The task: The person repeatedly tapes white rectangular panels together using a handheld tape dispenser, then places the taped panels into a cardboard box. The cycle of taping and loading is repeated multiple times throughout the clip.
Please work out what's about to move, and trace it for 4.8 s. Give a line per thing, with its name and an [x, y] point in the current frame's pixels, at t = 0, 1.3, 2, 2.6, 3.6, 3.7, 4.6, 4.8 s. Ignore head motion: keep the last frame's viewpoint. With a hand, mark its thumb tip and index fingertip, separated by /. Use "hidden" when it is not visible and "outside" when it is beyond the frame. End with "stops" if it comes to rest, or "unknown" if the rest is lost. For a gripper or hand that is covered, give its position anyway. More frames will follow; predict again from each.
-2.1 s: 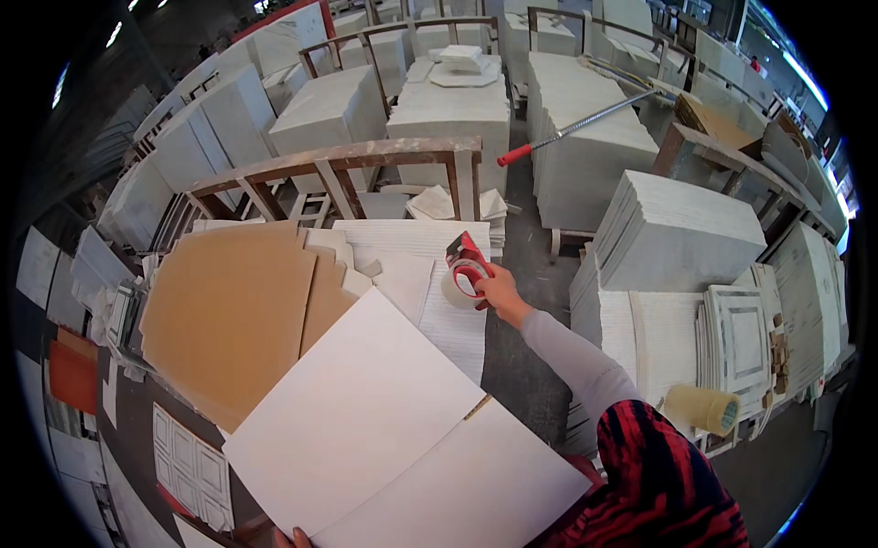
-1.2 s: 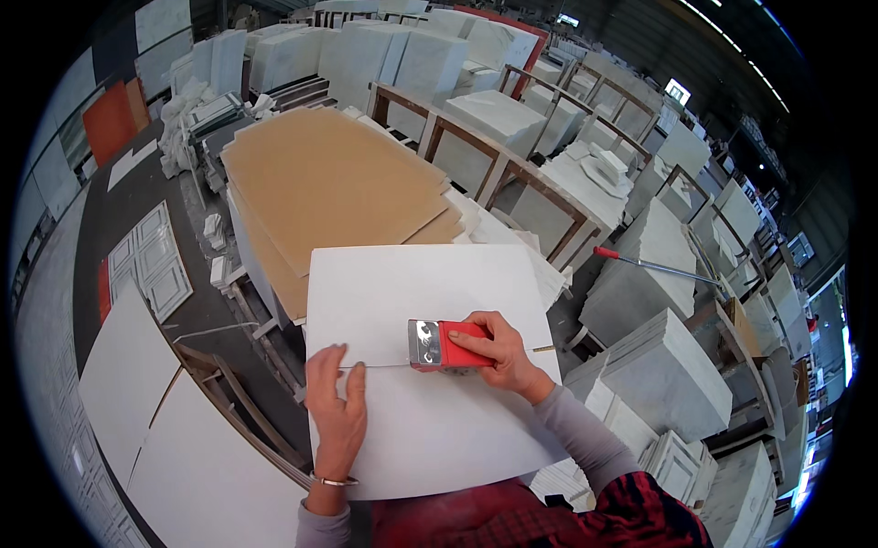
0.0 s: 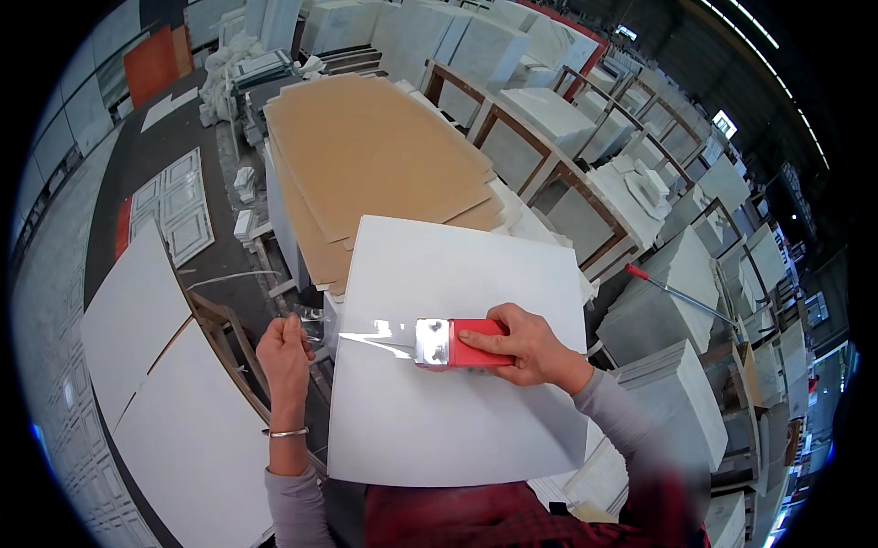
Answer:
red handheld tape dispenser: [458, 342] [601, 339] [582, 374] [573, 388] [584, 398] [570, 392] [533, 308] [537, 310]
white cardboard box, brown inside: [457, 351] [459, 355] [451, 364] [512, 341] [412, 366] [416, 366] [385, 360] [386, 365]
left hand: [291, 315]/[300, 338] [346, 315]/[322, 297] [331, 316]/[312, 293] [582, 357]/[594, 330] [305, 284]/[282, 282] [320, 285]/[286, 290] [287, 285]/[270, 273] [284, 291]/[266, 281]
right hand: [487, 365]/[462, 339] [629, 355]/[602, 337] [592, 394]/[586, 367] [576, 407]/[576, 378] [597, 418]/[593, 395] [587, 414]/[580, 393] [535, 317]/[537, 311] [576, 303]/[574, 294]

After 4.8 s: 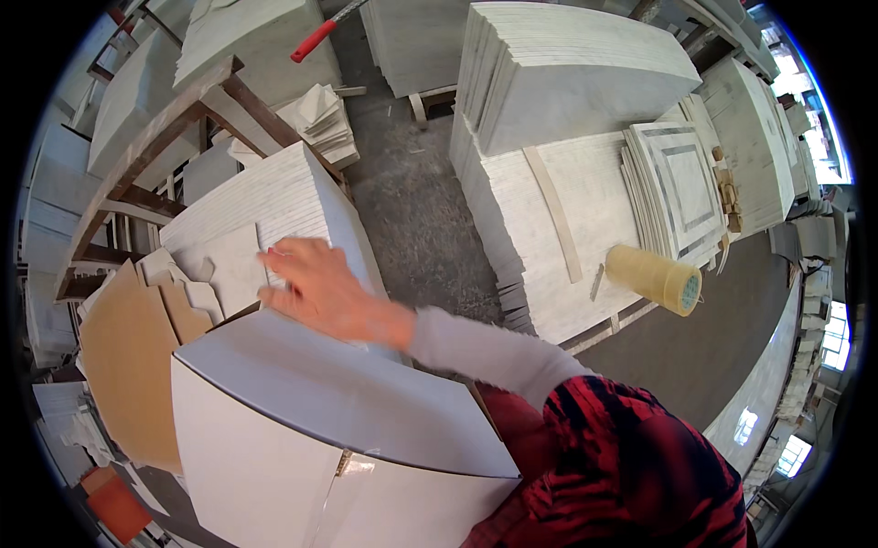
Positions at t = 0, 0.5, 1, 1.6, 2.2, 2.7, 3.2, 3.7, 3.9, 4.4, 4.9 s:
white cardboard box, brown inside: [336, 438] [334, 447] [326, 545] outside outside outside outside outside outside outside outside
left hand: outside outside outside outside outside outside outside outside outside outside [621, 504]/[623, 506]
right hand: [268, 302]/[262, 264] [346, 353]/[337, 334] [342, 482]/[300, 442] outside outside [309, 480]/[292, 433] outside outside outside outside outside

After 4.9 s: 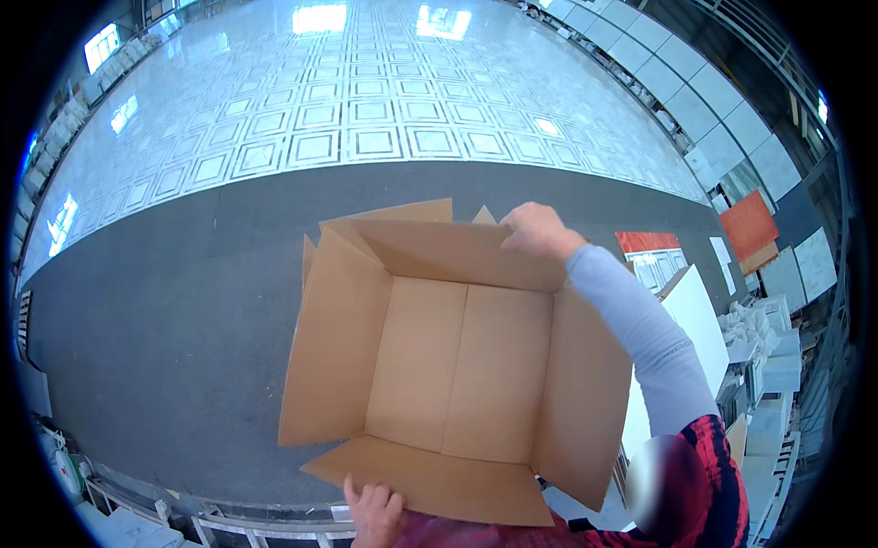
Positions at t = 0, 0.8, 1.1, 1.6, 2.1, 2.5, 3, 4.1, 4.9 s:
white cardboard box, brown inside: [460, 363] [426, 209] [423, 213] [427, 245] [414, 233] [409, 284] [416, 311] [415, 285] [460, 284]
left hand: [396, 501]/[397, 503] [361, 385]/[348, 366] [243, 465]/[221, 410] [279, 423]/[275, 362] [241, 220]/[254, 200] [271, 291]/[277, 269] [306, 289]/[311, 276] [292, 299]/[293, 281] [277, 319]/[263, 300]
right hand: [508, 245]/[509, 232] [666, 170]/[650, 160] [705, 227]/[681, 206] [623, 218]/[618, 215] [594, 161]/[593, 166] [559, 249]/[560, 249] [538, 268]/[547, 269] [526, 278]/[528, 277] [530, 300]/[537, 283]

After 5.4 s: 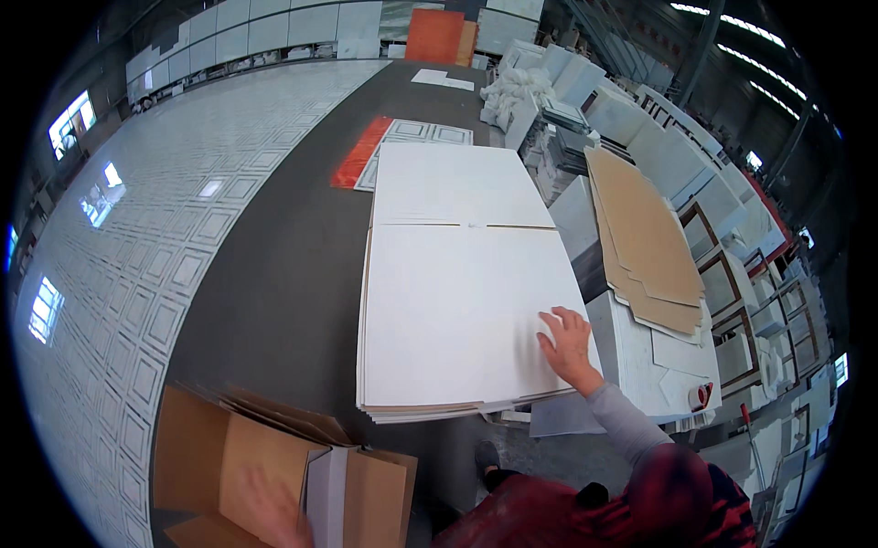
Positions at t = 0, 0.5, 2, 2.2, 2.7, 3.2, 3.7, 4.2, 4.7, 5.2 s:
white cardboard box, brown inside: [460, 267] [467, 266] [746, 353] [753, 349] [746, 360] [742, 356] [773, 325] [745, 320] [721, 321] [716, 329]
left hand: [280, 481]/[259, 468] [352, 355]/[333, 365] [700, 339]/[709, 336] [717, 340]/[721, 328] [733, 311]/[740, 306] [736, 352]/[738, 336] [731, 285]/[724, 263] [709, 277]/[691, 261] [693, 365]/[676, 347] [707, 367]/[695, 370]
right hand: [541, 340]/[543, 317] [552, 339]/[563, 320] [775, 409]/[777, 386] [776, 408]/[778, 381] [760, 420]/[761, 397] [751, 425]/[755, 405] [792, 408]/[795, 399] [771, 364]/[765, 357] [715, 316]/[729, 299] [677, 328]/[683, 330]

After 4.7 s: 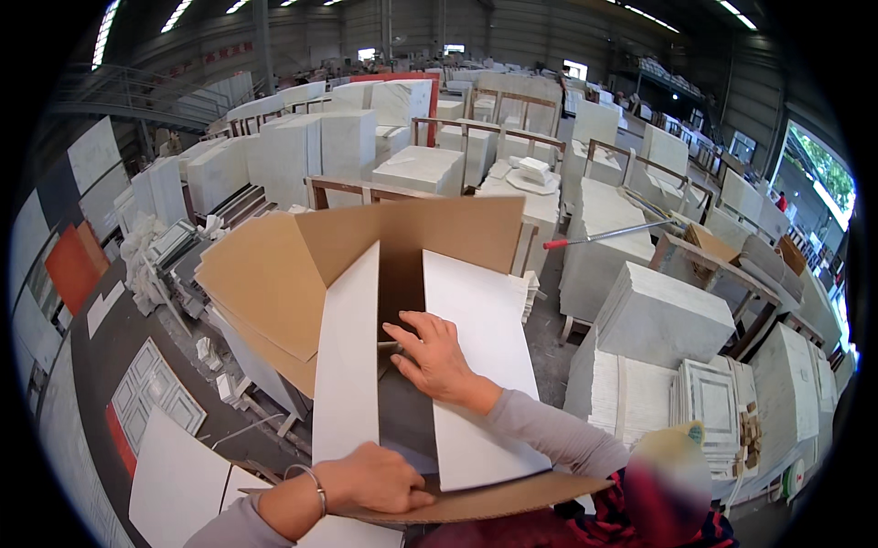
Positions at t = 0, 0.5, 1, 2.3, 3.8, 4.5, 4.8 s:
white cardboard box, brown inside: [412, 363] [422, 361] [427, 363] [438, 398] [428, 394] [442, 411] [444, 402]
left hand: [429, 497]/[396, 491] [435, 531]/[434, 514] [435, 459]/[416, 453] [446, 487]/[460, 449] [318, 382]/[300, 377] [339, 415]/[316, 426] [342, 417]/[319, 429]
right hand: [402, 360]/[392, 328] [385, 421]/[393, 409] [416, 363]/[405, 360] [466, 268]/[448, 261] [505, 369]/[510, 366] [507, 328]/[516, 326] [515, 337]/[516, 333]

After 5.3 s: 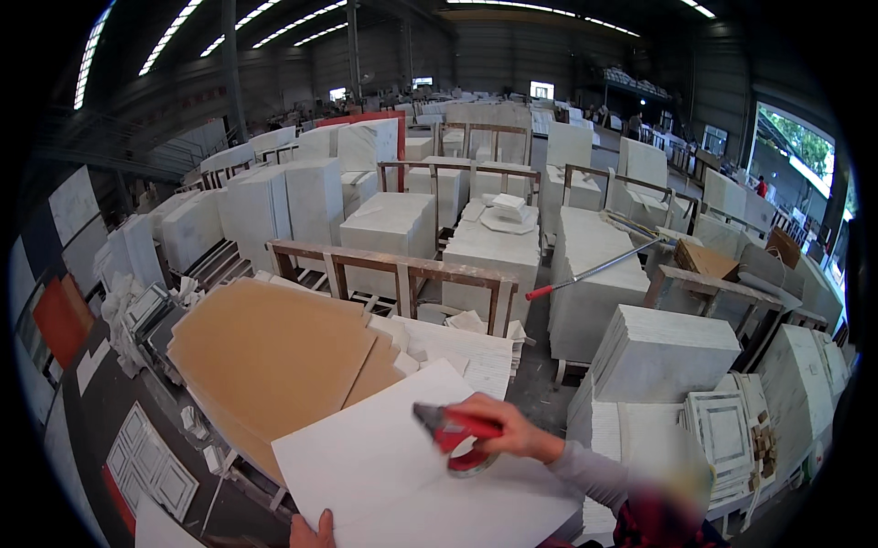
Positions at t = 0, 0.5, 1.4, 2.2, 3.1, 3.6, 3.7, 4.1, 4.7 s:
red handheld tape dispenser: [457, 434] [384, 511] [380, 503] [374, 511] [560, 402] [583, 361] [569, 379] [542, 411] [519, 444]
white cardboard box, brown inside: [418, 473] [404, 500] [402, 497] [426, 492] [433, 489] [426, 492] [430, 491] [431, 487] [439, 461]
left hand: [327, 515]/[303, 515] [310, 518]/[307, 523] [278, 528]/[289, 538] [306, 522]/[289, 513] [311, 514]/[292, 509] [306, 520]/[290, 517] [308, 519]/[291, 515] [325, 513]/[304, 500] [492, 442]/[483, 432]
right hand: [477, 446]/[452, 407] [427, 504]/[383, 498] [425, 504]/[380, 497] [414, 504]/[377, 504] [590, 403]/[557, 402] [609, 362]/[580, 364] [601, 374]/[567, 378] [567, 415]/[537, 412] [530, 469]/[513, 448]

